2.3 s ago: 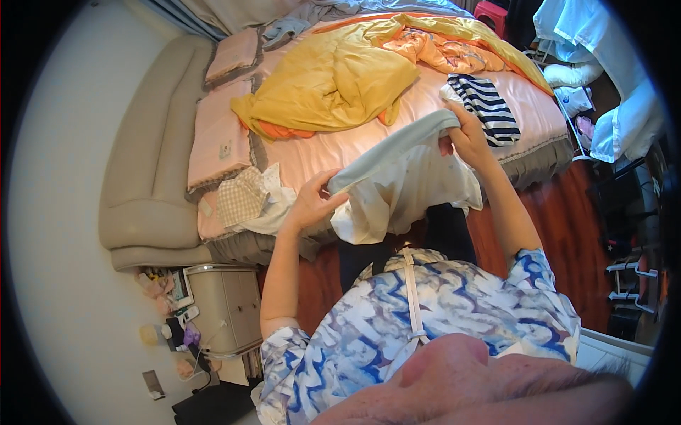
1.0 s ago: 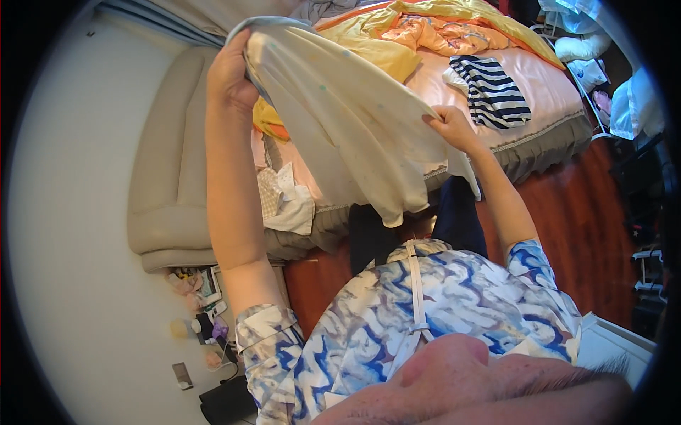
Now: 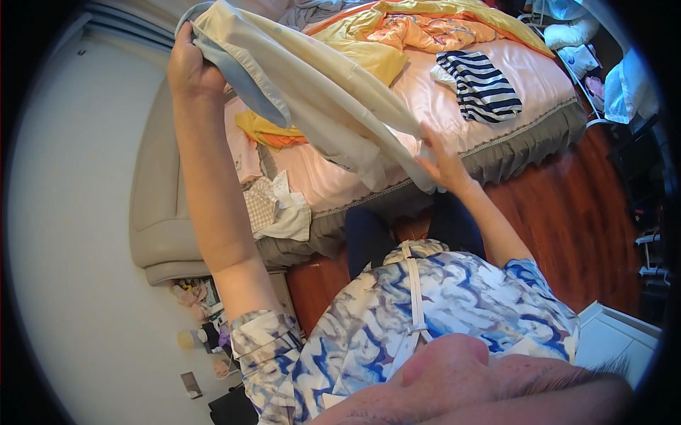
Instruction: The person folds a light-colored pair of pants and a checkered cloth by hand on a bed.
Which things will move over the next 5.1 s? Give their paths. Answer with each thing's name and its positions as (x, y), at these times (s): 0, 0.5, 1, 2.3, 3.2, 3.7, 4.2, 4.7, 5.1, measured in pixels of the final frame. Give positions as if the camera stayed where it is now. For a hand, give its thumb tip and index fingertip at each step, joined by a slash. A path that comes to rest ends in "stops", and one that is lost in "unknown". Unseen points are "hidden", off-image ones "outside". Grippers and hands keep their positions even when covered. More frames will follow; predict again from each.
cream dotted garment with blue trim: (314, 96) (307, 117) (310, 122) (377, 143) (377, 164) (381, 138) (383, 124) (372, 128) (374, 125)
left hand: (183, 29)/(206, 13) (187, 49)/(209, 33) (183, 80)/(198, 67) (277, 168)/(279, 151) (257, 181)/(249, 172) (149, 56)/(129, 59) (346, 213)/(339, 193) (329, 215)/(318, 199) (370, 190)/(366, 170)
right hand: (420, 155)/(425, 124) (400, 159)/(398, 149) (428, 129)/(424, 122) (493, 62)/(493, 60) (499, 78)/(504, 81) unknown

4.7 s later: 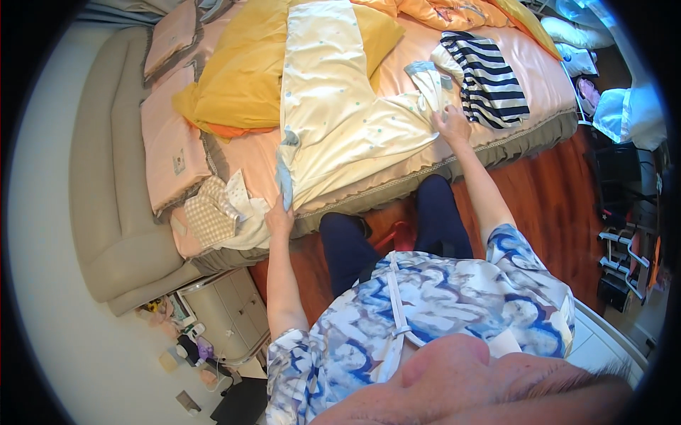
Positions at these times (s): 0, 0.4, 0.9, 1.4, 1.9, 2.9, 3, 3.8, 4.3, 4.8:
cream dotted garment with blue trim: (338, 115) (341, 112) (344, 107) (337, 112) (341, 109) (325, 119) (324, 122) (332, 118) stops
left hand: (294, 207)/(281, 191) (337, 182)/(332, 161) (375, 173)/(377, 152) (372, 168)/(370, 158) (363, 165)/(364, 162) (294, 166)/(266, 162) (292, 169)/(265, 165) (305, 163)/(293, 147) (328, 159)/(318, 139) (335, 151)/(332, 141)
right hand: (436, 114)/(447, 111) (455, 106)/(449, 108) (444, 100)/(453, 100) (461, 114)/(457, 113) (478, 128)/(475, 125) (334, 98)/(331, 93) (323, 101)/(319, 97) (372, 145)/(374, 139) (364, 118)/(369, 118) (361, 136)/(363, 135)

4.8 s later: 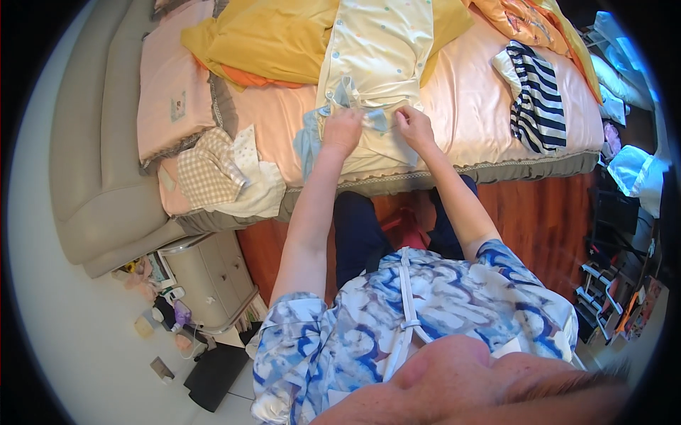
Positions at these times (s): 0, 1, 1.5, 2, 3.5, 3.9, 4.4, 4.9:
cream dotted garment with blue trim: (372, 83) (374, 89) (370, 87) (372, 92) (378, 93) (382, 90) (372, 85) (394, 111)
left hand: (363, 122)/(362, 110) (280, 110)/(282, 108) (348, 110)/(347, 98) (285, 118)/(284, 111) (293, 107)/(289, 109) (370, 136)/(373, 114) (329, 147)/(304, 138) (361, 184)/(362, 181)
right hand: (397, 114)/(398, 112) (396, 111)/(394, 105) (407, 114)/(407, 109) (388, 98)/(391, 97) (352, 132)/(342, 114) (398, 126)/(397, 117) (386, 140)/(396, 141) (430, 175)/(441, 157)

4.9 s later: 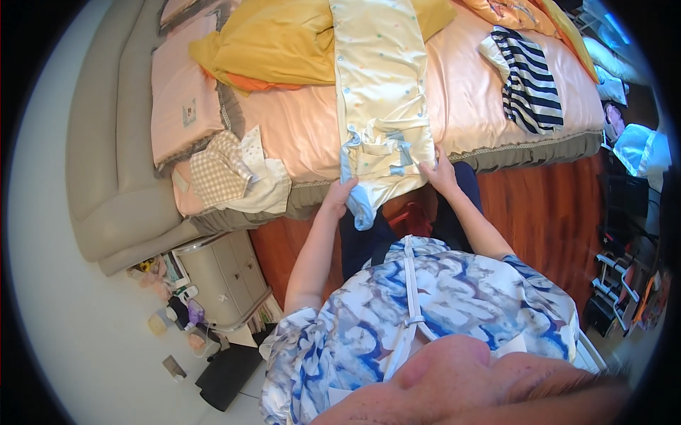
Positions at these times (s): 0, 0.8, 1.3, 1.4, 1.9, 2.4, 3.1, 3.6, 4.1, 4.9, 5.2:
cream dotted garment with blue trim: (383, 106) (386, 82) (380, 63) (390, 64) (390, 107) (382, 92) (375, 91) (462, 79) (434, 90) stops
beige and white checkered cloth: (234, 172) (234, 172) (234, 172) (234, 172) (234, 172) (234, 172) (234, 172) (234, 172) (224, 185) (253, 255) (336, 202)
left hand: (357, 177)/(358, 176) (330, 134)/(346, 127) (361, 133)/(370, 114) (370, 122)/(381, 105) (373, 178)/(379, 158) (346, 97)/(334, 81) (357, 95)/(339, 96) (406, 91)/(382, 75) (245, 181)/(241, 177) (309, 256)/(276, 239) (315, 198)/(313, 187)
right hand: (423, 165)/(433, 148) (408, 132)/(391, 123) (405, 136)/(400, 112) (415, 138)/(407, 113) (434, 164)/(421, 150) (409, 68)/(400, 58) (404, 95)/(420, 86) (495, 86)/(503, 80) (366, 172)/(355, 156) (324, 205)/(320, 179) (425, 145)/(426, 109)

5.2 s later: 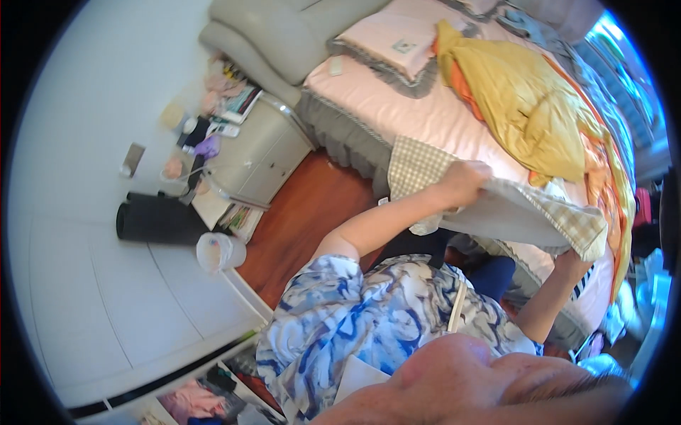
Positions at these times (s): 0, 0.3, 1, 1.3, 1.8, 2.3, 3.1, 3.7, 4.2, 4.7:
beige and white checkered cloth: (495, 204) (514, 213) (548, 113) (535, 176) (506, 200) (524, 183) (490, 175) (490, 176) (488, 176) (487, 182)
left hand: (479, 188)/(488, 181) (428, 161)/(433, 155) unknown
right hand: (580, 223)/(585, 213) (602, 268)/(611, 258) (649, 226)/(656, 224) (619, 273)/(623, 269) (573, 290)/(575, 278) (601, 268)/(596, 258) (487, 232)/(493, 212) (506, 227)/(514, 207) (492, 226)/(493, 204) (480, 212)/(476, 199)

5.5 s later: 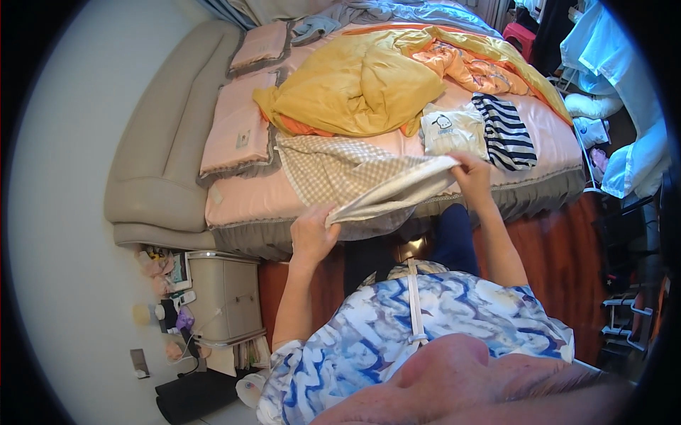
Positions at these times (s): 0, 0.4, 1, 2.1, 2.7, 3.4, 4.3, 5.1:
beige and white checkered cloth: (362, 181) (371, 182) (366, 196) (372, 190) (383, 183) (372, 184) (407, 136) (385, 96)
left hand: (333, 223)/(332, 205) (335, 218)/(339, 201) (324, 221)/(330, 204) (310, 221)/(320, 206) (325, 228)/(331, 221) (283, 203)/(285, 193) (215, 90)/(208, 81) (241, 14)/(234, 17)
right hand: (453, 166)/(447, 157) (467, 159)/(461, 155) (433, 213)/(425, 207) (464, 157)/(466, 155) (500, 132)/(504, 132) (476, 171)/(471, 162) (594, 114)/(582, 95) (554, 31)/(543, 26)

